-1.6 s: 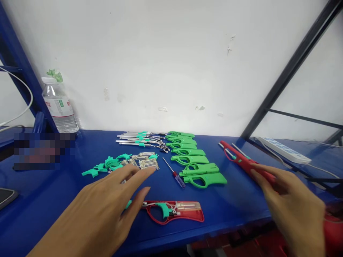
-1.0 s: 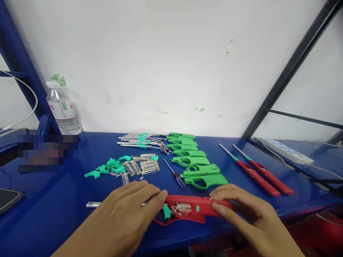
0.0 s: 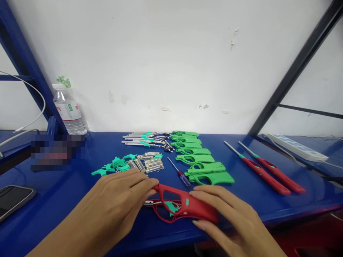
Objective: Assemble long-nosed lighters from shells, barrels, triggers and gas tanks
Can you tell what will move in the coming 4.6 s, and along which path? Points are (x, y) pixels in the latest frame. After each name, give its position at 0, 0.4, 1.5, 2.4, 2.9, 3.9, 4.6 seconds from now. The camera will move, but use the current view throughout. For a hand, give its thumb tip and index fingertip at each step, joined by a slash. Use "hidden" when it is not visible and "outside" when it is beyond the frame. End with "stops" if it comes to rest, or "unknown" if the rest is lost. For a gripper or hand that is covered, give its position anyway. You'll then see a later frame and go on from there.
red lighter shell cover: (188, 204) (186, 207) (182, 208) (191, 207) (200, 201) (203, 204) (195, 195)
red long-nosed lighter body with metal barrel: (175, 212) (175, 212) (175, 210) (186, 207) (194, 201) (199, 204) (190, 193)
left hand: (148, 187)/(158, 188) (147, 196)/(153, 205) (143, 200)/(147, 212) (150, 198)/(162, 194) (160, 190)/(162, 192) (167, 202)/(174, 205) (157, 190)/(174, 186)
right hand: (198, 218)/(192, 196) (196, 218)/(186, 200) (188, 217)/(183, 207) (194, 199)/(192, 203) (200, 190)/(200, 204) (204, 184)/(217, 203) (197, 199)/(194, 192)

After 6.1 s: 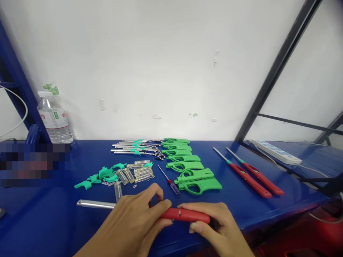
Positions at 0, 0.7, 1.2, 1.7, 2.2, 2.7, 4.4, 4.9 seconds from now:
red lighter shell cover: (180, 216) (181, 219) (194, 234) (203, 214) (195, 216) (195, 217) (173, 233) hidden
red long-nosed lighter body with metal barrel: (175, 214) (176, 213) (185, 227) (197, 204) (191, 205) (190, 205) (168, 229) (159, 228)
left hand: (162, 214)/(169, 214) (140, 201)/(173, 196) (169, 214)/(181, 208) (183, 223)/(186, 187) outside/(183, 193) outside/(182, 199) unknown
right hand: (188, 222)/(183, 207) (190, 229)/(178, 210) outside/(171, 229) (195, 225)/(188, 220) (183, 227)/(184, 229) (185, 231)/(181, 233) (177, 253)/(164, 246) (184, 214)/(174, 208)

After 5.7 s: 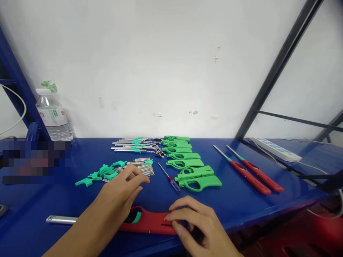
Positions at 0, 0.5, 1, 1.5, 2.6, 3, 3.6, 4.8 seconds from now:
small screwdriver with clear and red handle: (169, 178) (169, 178) (169, 178) (172, 187) (172, 191) (172, 198) (177, 195) (186, 194)
left hand: (136, 181)/(148, 183) (153, 190)/(162, 170) (152, 191)/(162, 176) (150, 191)/(161, 180) (140, 186)/(153, 181) (144, 188)/(156, 187) (143, 190)/(157, 185) (131, 197)/(154, 186)
right hand: (176, 224)/(164, 224) (178, 212)/(168, 199) (182, 210)/(167, 195) (187, 207)/(171, 207) (185, 209)/(172, 208) (183, 206)/(175, 205) (188, 200)/(182, 198) (198, 195)/(197, 190)

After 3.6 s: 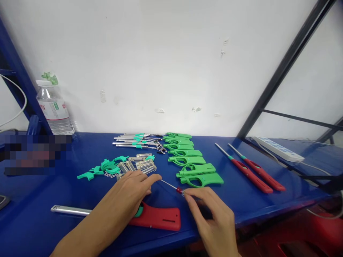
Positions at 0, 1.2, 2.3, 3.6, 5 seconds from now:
small screwdriver with clear and red handle: (179, 191) (188, 191) (188, 164) (178, 169) hidden
left hand: (144, 186)/(158, 180) (132, 192)/(155, 182) (152, 176)/(160, 175) (157, 180)/(164, 180) (174, 219)/(180, 223)
right hand: (190, 196)/(184, 195) (200, 191)/(199, 187) (197, 152)/(200, 147) (184, 164)/(187, 154) (179, 198)/(175, 203)

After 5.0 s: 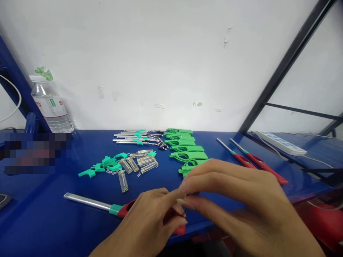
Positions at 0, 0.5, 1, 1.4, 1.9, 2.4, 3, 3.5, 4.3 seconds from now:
red long-nosed lighter body with metal barrel: (149, 216) (157, 218) (151, 200) (150, 200) (152, 199) (151, 200) (153, 201) (153, 201) (150, 201)
small screwdriver with clear and red handle: hidden (189, 201) (177, 171) (176, 172) (174, 172) (177, 170) (178, 169) (181, 175) (182, 179)
left hand: (178, 214)/(183, 218) (172, 237)/(186, 220) (164, 205)/(173, 198) (165, 207)/(173, 195) (164, 208)/(173, 194) (162, 208)/(172, 192) (166, 213)/(171, 193) (168, 211)/(173, 188) (169, 188)/(177, 196)
right hand: (184, 195)/(180, 200) (192, 193)/(178, 191) (170, 161)/(174, 160) (173, 159)/(171, 159) (170, 164)/(162, 163) (172, 162)/(170, 166) (182, 158)/(168, 153) (171, 165)/(182, 172) (171, 169)/(175, 170)

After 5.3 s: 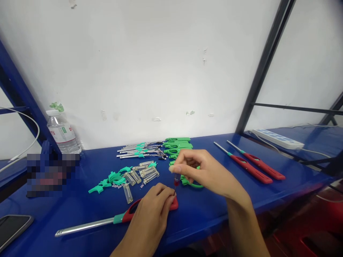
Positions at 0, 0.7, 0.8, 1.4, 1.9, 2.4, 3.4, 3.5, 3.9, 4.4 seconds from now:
small screwdriver with clear and red handle: (176, 182) (177, 181) (177, 181) (179, 180) (177, 185) (177, 183) (177, 184) (178, 186) (177, 183) (180, 170)
left hand: (168, 194)/(177, 202) (170, 195)/(178, 202) (169, 194)/(178, 201) (169, 194)/(176, 195) (170, 194)/(176, 203) (169, 194)/(176, 203) (169, 195)/(176, 203) (169, 195)/(177, 202) (170, 194)/(176, 204) (166, 205)/(170, 186)
right hand: (168, 170)/(178, 176) (167, 171)/(183, 174) (169, 170)/(173, 170) (168, 174)/(190, 170) (171, 176)/(171, 182) (171, 172)/(170, 176) (171, 175)/(175, 179) (169, 180)/(180, 182) (171, 175)/(172, 177) (177, 155)/(184, 161)

